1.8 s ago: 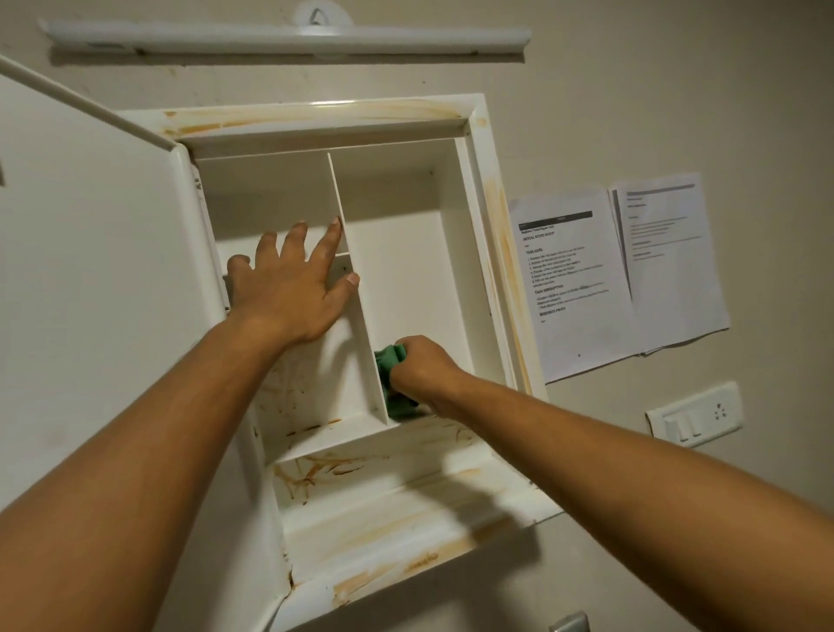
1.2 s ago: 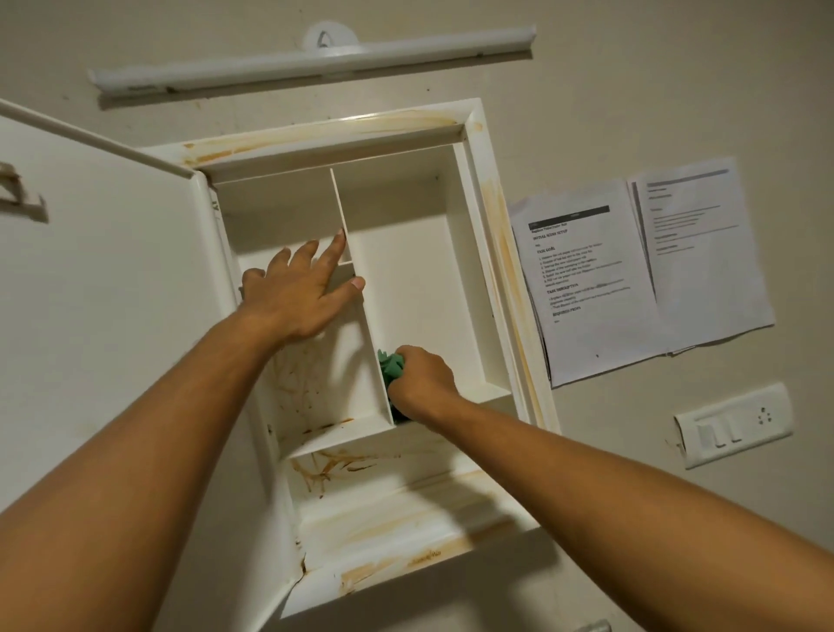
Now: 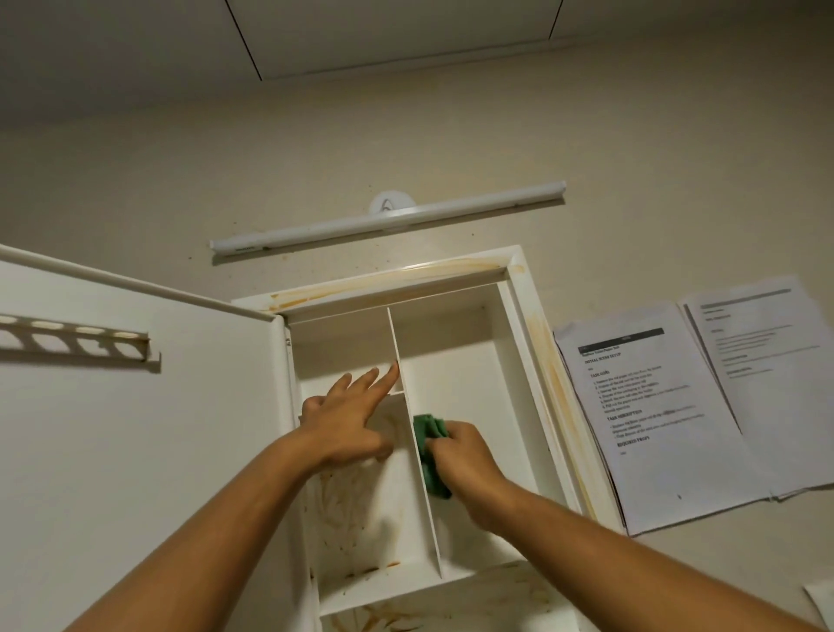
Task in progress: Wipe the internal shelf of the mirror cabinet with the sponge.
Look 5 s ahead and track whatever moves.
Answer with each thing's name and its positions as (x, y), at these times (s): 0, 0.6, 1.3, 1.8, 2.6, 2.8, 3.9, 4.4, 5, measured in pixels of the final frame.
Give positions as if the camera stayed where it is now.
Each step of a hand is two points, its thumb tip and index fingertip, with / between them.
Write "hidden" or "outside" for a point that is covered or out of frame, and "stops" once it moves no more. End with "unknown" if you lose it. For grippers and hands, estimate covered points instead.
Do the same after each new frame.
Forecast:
green sponge cloth: (430, 450) (403, 333) (447, 335) (444, 326) (438, 308) (462, 301) (488, 354) (539, 505) (513, 441)
right hand: (428, 449)/(408, 454) (404, 336)/(391, 336) (449, 330)/(453, 330) unknown

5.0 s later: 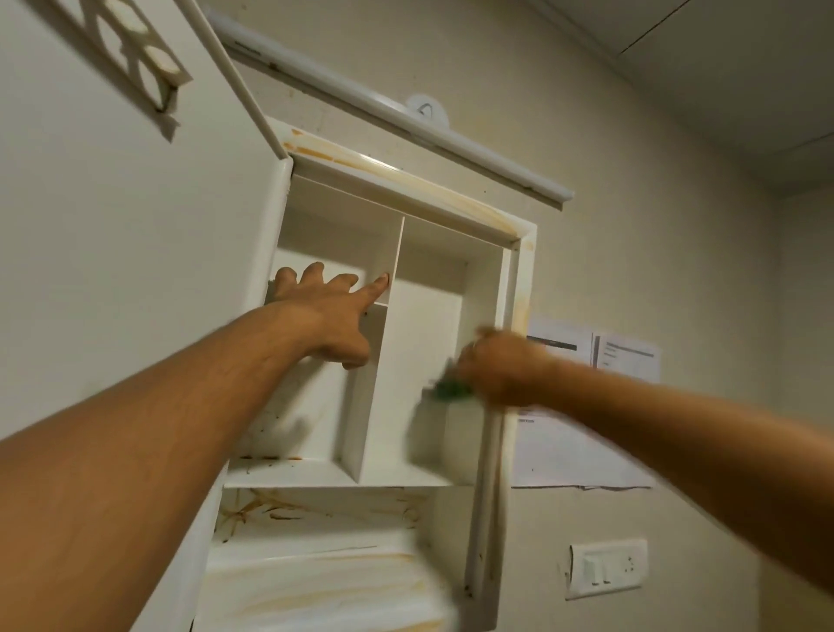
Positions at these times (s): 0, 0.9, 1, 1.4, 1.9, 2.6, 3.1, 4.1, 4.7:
green sponge cloth: (451, 387) (448, 429) (453, 413) (455, 433) (455, 410) (439, 466) (444, 456) (414, 461) (432, 404)
right hand: (471, 382)/(457, 377) (471, 481)/(467, 478) (468, 423)/(455, 427) (475, 485)/(468, 476) (460, 461)/(462, 469) (450, 451)/(434, 450) (449, 455)/(432, 445) (432, 464)/(422, 465) (446, 376)/(437, 372)

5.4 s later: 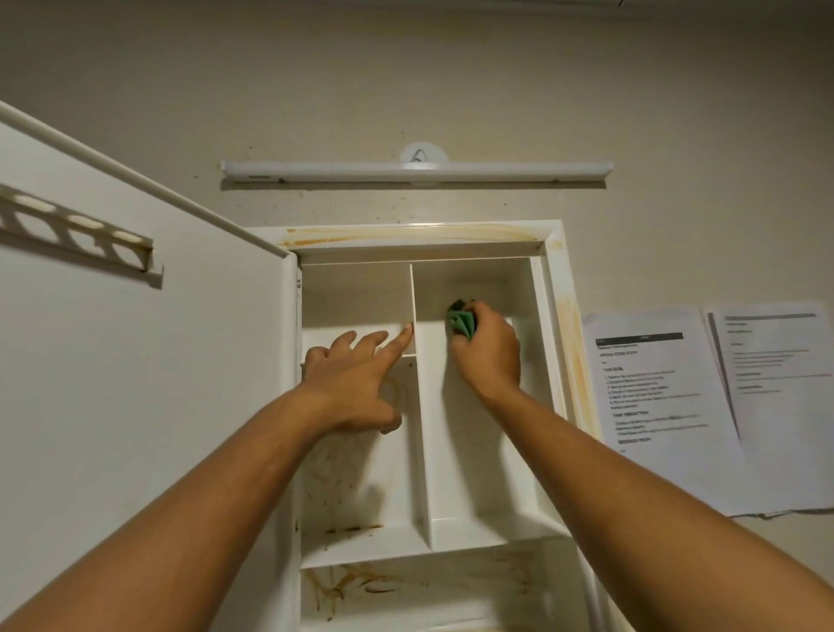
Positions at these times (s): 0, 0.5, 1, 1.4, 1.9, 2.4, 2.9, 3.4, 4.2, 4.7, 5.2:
green sponge cloth: (461, 321) (459, 341) (452, 316) (454, 327) (428, 314) (462, 337) (458, 440) (477, 505) (412, 377) (362, 395) (327, 404)
left hand: (389, 418)/(409, 321) (390, 417)/(409, 320) (388, 415)/(410, 319) (392, 414)/(410, 319) (393, 414)/(411, 321) (391, 417)/(410, 320) (388, 419)/(409, 323) (383, 417)/(405, 326) (321, 358)/(339, 324) (293, 390)/(304, 370) (290, 389)/(304, 373)
right hand: (459, 336)/(464, 312) (473, 358)/(466, 345) (463, 327)/(472, 302) (467, 322)/(460, 304) (427, 331)/(421, 317) (470, 345)/(458, 331) (465, 445)/(451, 440) (486, 497)/(479, 499) (424, 368)/(427, 352) (360, 409)/(374, 388) (332, 422)/(317, 401)

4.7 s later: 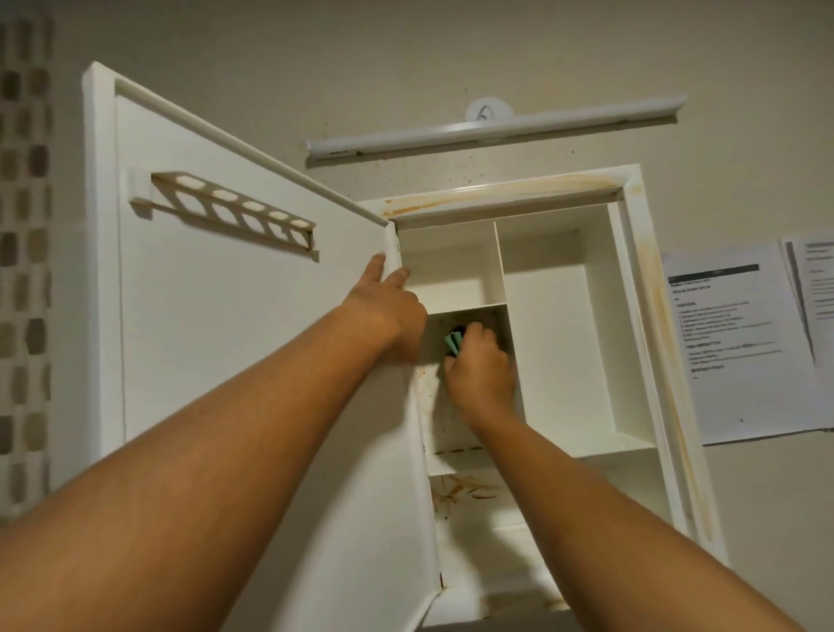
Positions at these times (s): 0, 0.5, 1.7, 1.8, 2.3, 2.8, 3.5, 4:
green sponge cloth: (456, 341) (424, 352) (418, 383) (427, 429) (416, 373) (434, 401) (426, 444) (425, 447)
left hand: (409, 339)/(408, 323) (406, 338)/(409, 325) (407, 349)/(421, 310) stops
right hand: (455, 353)/(466, 336) (431, 366)/(415, 350) (428, 407)/(414, 384) (436, 442)/(421, 425) (439, 396)/(423, 383) (444, 394)/(436, 393) (441, 448)/(442, 450) (442, 453)/(442, 453)

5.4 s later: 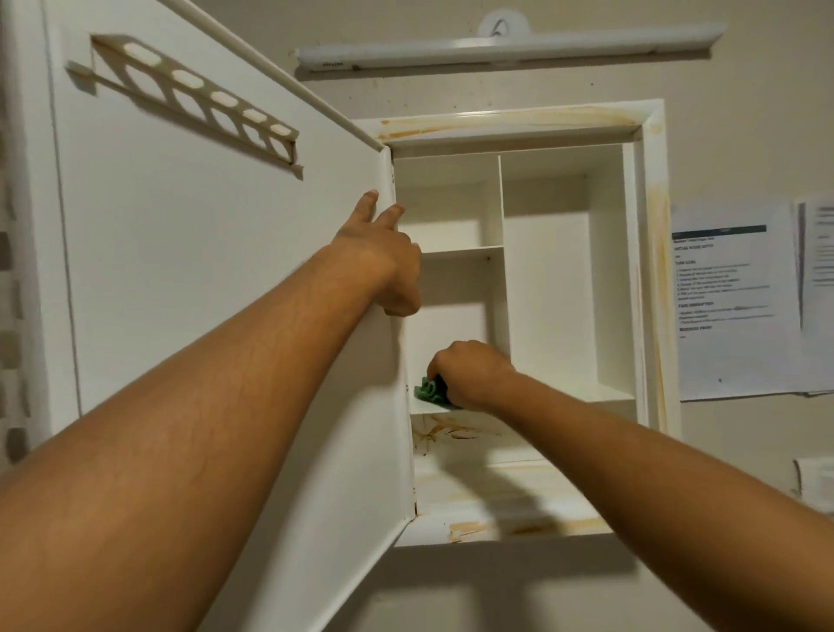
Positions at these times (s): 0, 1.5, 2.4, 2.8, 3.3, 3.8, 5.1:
green sponge cloth: (433, 392) (490, 400) hidden hidden (483, 263) (455, 310) (446, 268)
left hand: (390, 290)/(399, 257) (394, 289)/(397, 271) (405, 290)/(402, 268) (404, 290)/(401, 271) (413, 292)/(403, 269) (410, 294)/(406, 261) (402, 299)/(424, 241)
right hand: (453, 383)/(438, 382) (484, 378)/(479, 362) (478, 323)/(471, 309) (482, 300)/(480, 295) (490, 303)/(489, 301) (455, 312)/(451, 300) (445, 273)/(460, 261)

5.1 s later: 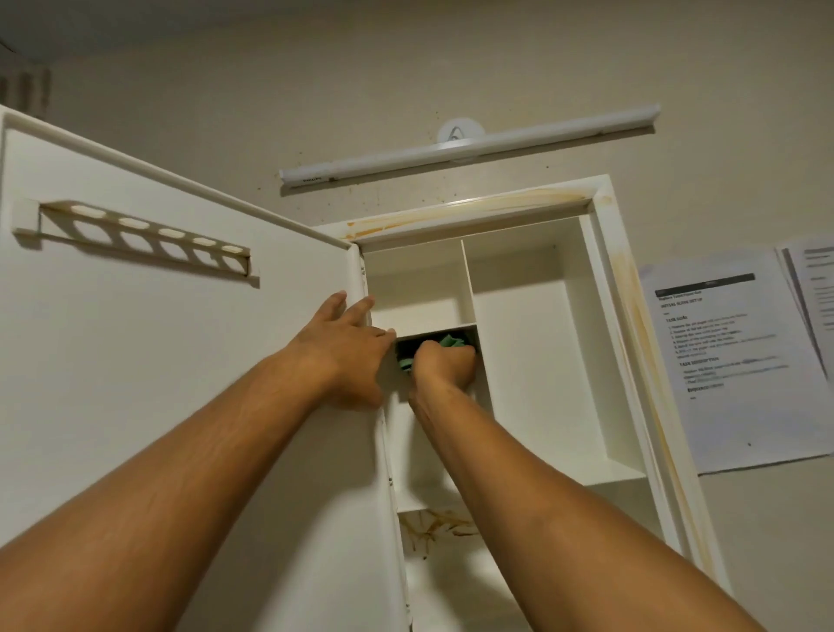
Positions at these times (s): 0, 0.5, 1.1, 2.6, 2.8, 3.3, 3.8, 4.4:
green sponge cloth: (425, 349) (412, 350) (400, 351) (402, 489) (418, 392) (388, 394) (400, 404) (400, 486)
left hand: (374, 387)/(397, 326) (362, 386)/(397, 299) (362, 380)/(397, 299) (357, 384)/(398, 305) (361, 384)/(398, 304) stops
right hand: (424, 355)/(439, 340) (393, 358)/(407, 341) (398, 358)/(405, 341) (421, 489)/(401, 485) (429, 395)/(430, 387) (400, 413)/(391, 408) (414, 413)/(415, 410) (418, 486)/(415, 495)

